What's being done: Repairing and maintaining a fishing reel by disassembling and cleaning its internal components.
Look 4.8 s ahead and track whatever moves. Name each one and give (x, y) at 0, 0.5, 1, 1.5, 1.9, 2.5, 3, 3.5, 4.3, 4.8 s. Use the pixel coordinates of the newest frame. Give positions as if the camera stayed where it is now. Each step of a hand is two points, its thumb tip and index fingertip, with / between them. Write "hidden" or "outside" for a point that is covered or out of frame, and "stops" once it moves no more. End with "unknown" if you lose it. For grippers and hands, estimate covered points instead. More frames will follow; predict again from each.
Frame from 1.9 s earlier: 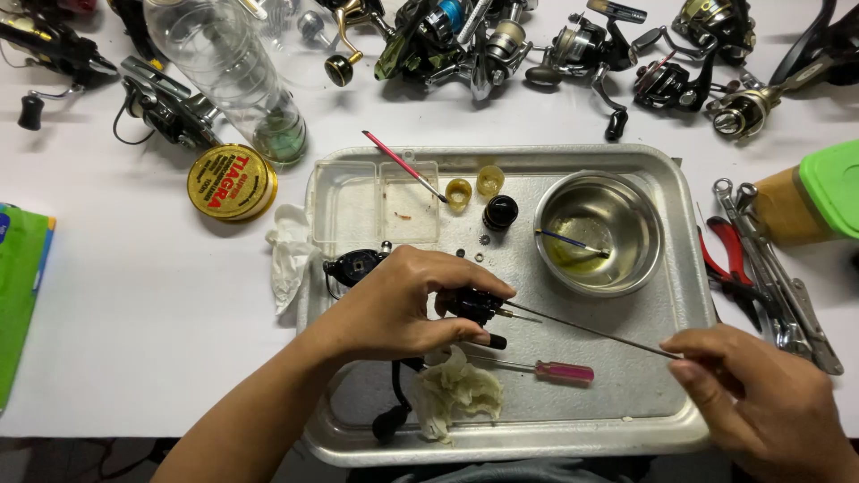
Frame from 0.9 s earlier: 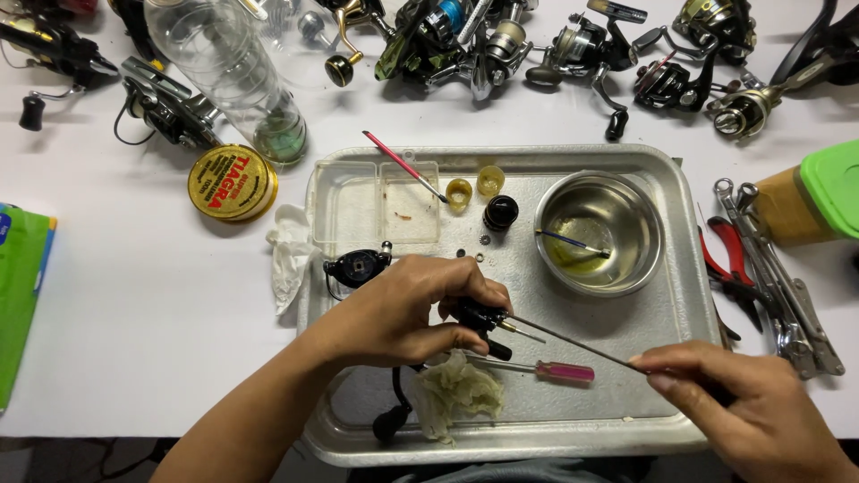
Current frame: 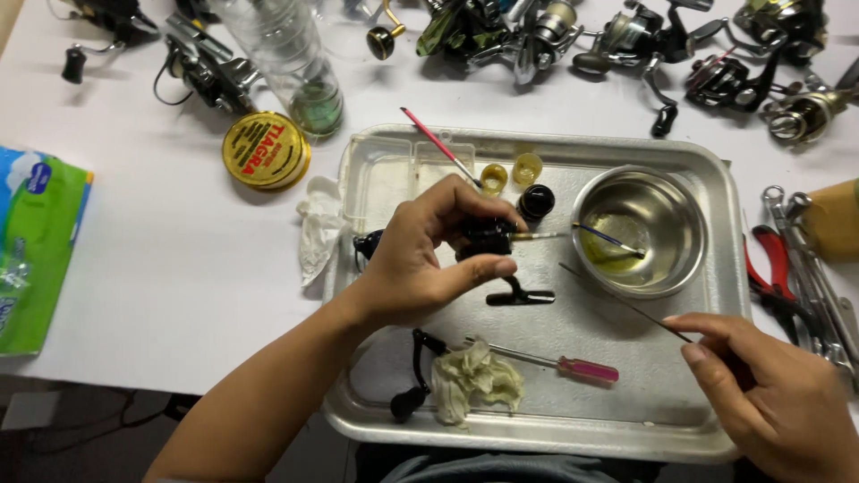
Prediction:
black fishing reel body: (486, 239) (402, 158) (402, 152) (427, 169) (413, 164) (411, 165) (418, 167) (449, 170) (335, 123) (297, 115)
long screwdriver with clear yellowish handle: (664, 326) (611, 341) (603, 350) stops
left hand: (515, 266)/(503, 223) (427, 169)/(400, 133) (419, 158)/(397, 130) (444, 178)/(429, 143) (406, 149)/(407, 128) (419, 169)/(414, 139) (418, 162)/(416, 136) (457, 184)/(442, 146) (343, 126)/(319, 96) (318, 126)/(277, 90)
right hand: (693, 351)/(671, 322) (646, 359)/(634, 343) (627, 362)/(623, 345) (635, 364)/(639, 345) (649, 367)/(655, 355) (650, 367)/(655, 350) (647, 368)/(652, 350) (623, 363)/(624, 341) (463, 268)/(464, 246) (371, 260)/(387, 257)

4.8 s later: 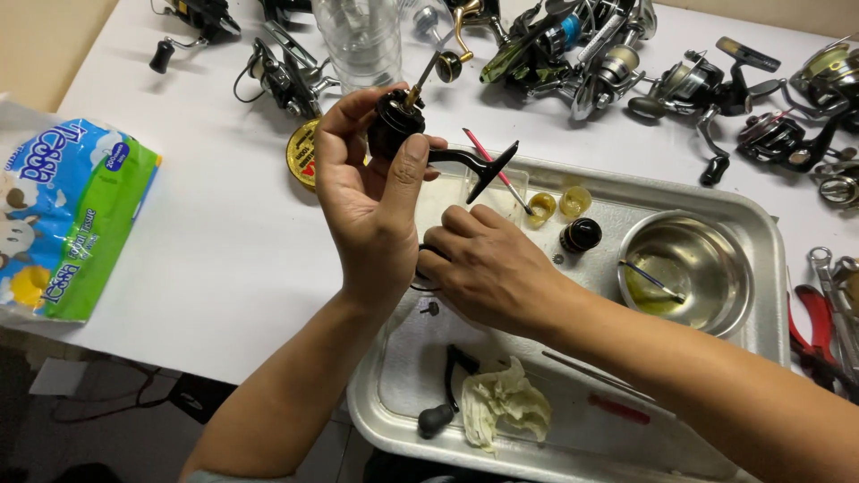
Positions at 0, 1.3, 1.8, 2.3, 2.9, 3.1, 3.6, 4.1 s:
black fishing reel body: (397, 127) (564, 249) (581, 284) (575, 291) (577, 293) (576, 294) (582, 294) (586, 291)
black reel rotor with bail wire: (429, 266) (679, 268) (660, 275) (650, 290) (642, 291) (645, 293) (615, 297) (612, 303)
left hand: (416, 140)/(381, 102) (570, 278)/(548, 237) (588, 315)/(564, 273) (591, 322)/(562, 275) (592, 328)/(562, 277) (593, 327)/(562, 279) (590, 335)/(574, 269) (591, 323)/(586, 269)
right hand: (424, 270)/(440, 269) (740, 272)/(754, 279) (704, 287)/(727, 282) (686, 301)/(722, 302) (677, 298)/(714, 304) (682, 301)/(727, 301) (649, 326)/(696, 332) (631, 340)/(697, 345)

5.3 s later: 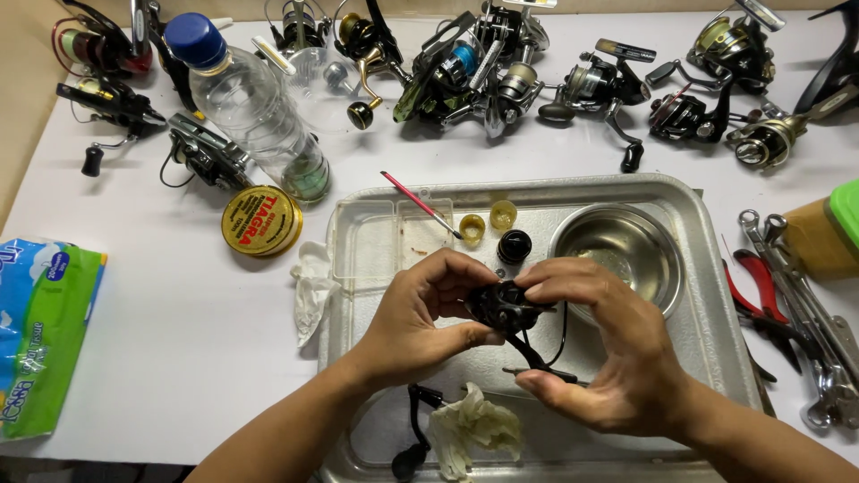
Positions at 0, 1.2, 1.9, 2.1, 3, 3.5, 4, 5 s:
black fishing reel body: (489, 307) (466, 282) (409, 252) (405, 253) (428, 254) (462, 286) (453, 269) (377, 237)
black reel rotor with bail wire: (513, 307) (497, 272) (430, 237) (428, 238) (449, 241) (494, 283) (598, 343) (560, 368)
left hand: (503, 341)/(491, 286) (487, 307)/(483, 253) (428, 259)/(415, 213) (429, 260)/(416, 214) (446, 271)/(434, 223) (486, 318)/(473, 264) (471, 294)/(451, 257) (407, 241)/(367, 222)
right hand: (516, 377)/(535, 299) (565, 313)/(527, 242) (487, 286)/(501, 282) (490, 283)/(502, 286) (527, 334)/(520, 329) (496, 325)/(481, 270) (594, 395)/(574, 325) (506, 303)/(506, 295)

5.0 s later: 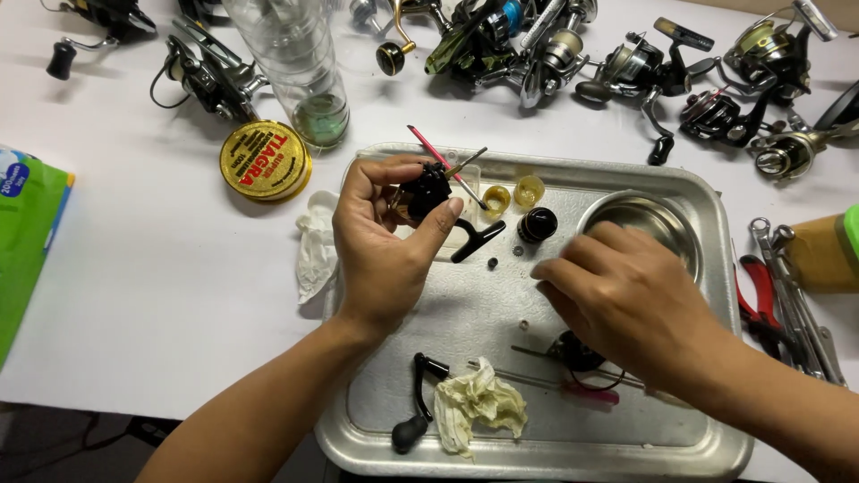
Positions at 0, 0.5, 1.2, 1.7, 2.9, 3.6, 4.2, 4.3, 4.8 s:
black fishing reel body: (425, 193) (436, 201) (507, 260) (520, 277) (524, 288) (503, 253) (487, 233) (489, 233) (516, 267)
black reel rotor with bail wire: (581, 353) (581, 353) (581, 353) (581, 353) (581, 353) (581, 353) (585, 359) (586, 362) (653, 311)
small dark metal sleeve: (493, 263) (536, 263) (618, 262) (593, 280) (562, 286) (533, 245) (514, 220) (518, 221) (543, 261)
left hand: (458, 203)/(416, 175) (468, 210)/(432, 183) (532, 286)/(503, 250) (542, 308)/(515, 269) (546, 316)/(528, 282) (527, 277)/(502, 240) (513, 254)/(476, 219) (514, 256)/(479, 223) (535, 300)/(501, 258)
right hand: (541, 281)/(542, 273) (516, 276)/(529, 275) (622, 280)/(620, 252) (593, 289)/(594, 266) (565, 293)/(576, 280) (632, 263)/(637, 251) (599, 386)/(564, 347) (572, 388)/(564, 348) (681, 342)/(694, 272)

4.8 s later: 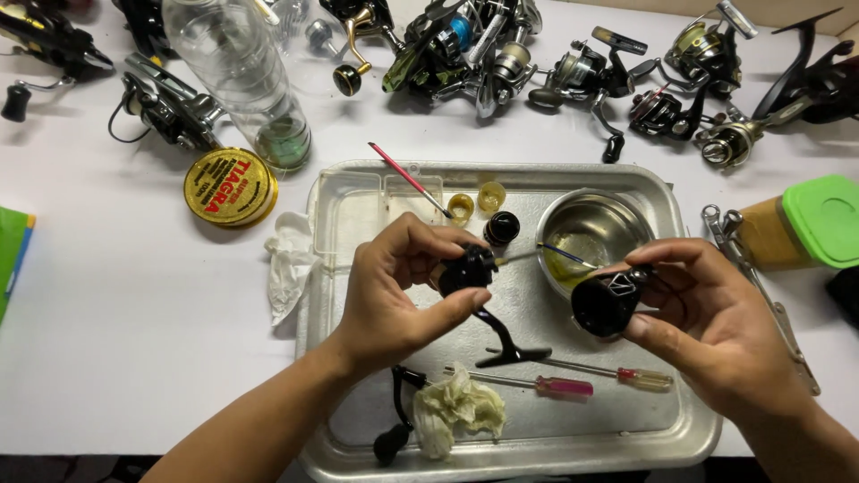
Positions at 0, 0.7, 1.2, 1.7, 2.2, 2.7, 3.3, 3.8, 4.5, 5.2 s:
black fishing reel body: (466, 271) (477, 301) (481, 303) (480, 287) (476, 282) (471, 281) (462, 245) (454, 235) (466, 262) (480, 290)
black reel rotor with bail wire: (607, 302) (559, 295) (523, 300) (517, 286) (511, 275) (502, 274) (492, 235) (484, 228) (499, 255) (516, 291)
small dark metal sleeve: (494, 263) (507, 298) hidden hidden hidden hidden hidden hidden hidden hidden
small silver nut: (495, 327) (495, 327) (495, 327) (495, 327) (495, 327) (495, 327) hidden hidden (575, 319) (578, 334)
left hand: (486, 301)/(451, 264) (500, 328)/(475, 292) (503, 336)/(474, 290) (490, 318)/(466, 274) (494, 319)/(464, 265) (499, 313)/(473, 261) (452, 256)/(453, 222) (440, 244)/(449, 197) (479, 288)/(478, 226) (501, 324)/(507, 261)
right hand: (632, 329)/(640, 262) (587, 317)/(599, 259) (541, 327)/(561, 290) (530, 303)/(537, 264) (528, 339)/(540, 245) (537, 330)/(535, 213) (571, 267)/(549, 215) (511, 323)/(512, 330) (571, 330)/(585, 319) (587, 336)/(590, 331)

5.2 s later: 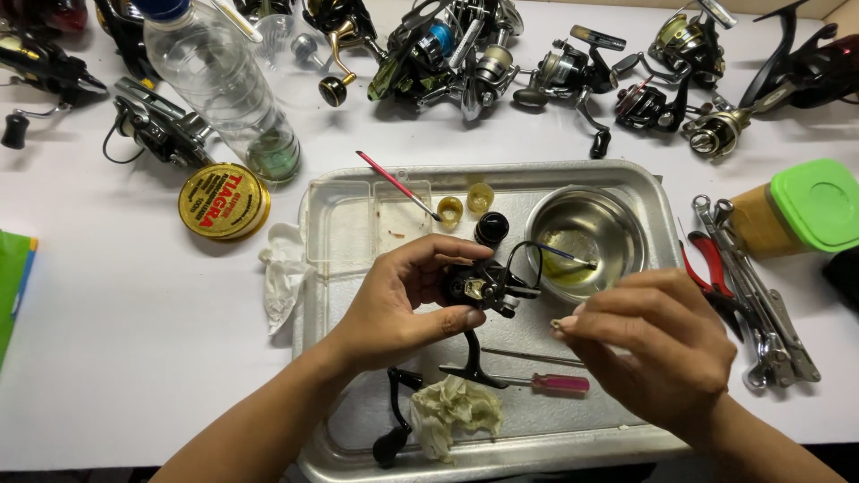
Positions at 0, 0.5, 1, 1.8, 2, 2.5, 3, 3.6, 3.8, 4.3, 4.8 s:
black fishing reel body: (462, 287) (463, 297) (458, 290) (462, 290) (467, 295) (474, 304) (474, 307) (477, 309) stops
black reel rotor with bail wire: (493, 286) (498, 299) (494, 287) (495, 292) (505, 300) (507, 304) (508, 307) stops
small silver nut: (556, 325) (541, 309) (524, 292) (520, 290) (520, 290) (526, 296) (527, 298) stops
left hand: (483, 319)/(488, 257) (485, 326)/(497, 270) (482, 311)/(488, 265) (488, 317)/(491, 270) (494, 324)/(496, 275) (499, 324)/(502, 288) (501, 327)/(502, 293) (503, 324)/(503, 293) (501, 324)/(501, 296) (506, 326)/(502, 297) (509, 325)/(504, 299)
right hand: (564, 327)/(567, 322) (546, 313)/(551, 306) (526, 299)/(538, 281) (524, 295)/(523, 286) (529, 301)/(524, 294) (525, 311)/(535, 308) (525, 312)/(544, 313) (524, 316)/(543, 318) (530, 315)/(538, 305) (527, 309)/(533, 300) (529, 311)/(530, 300)

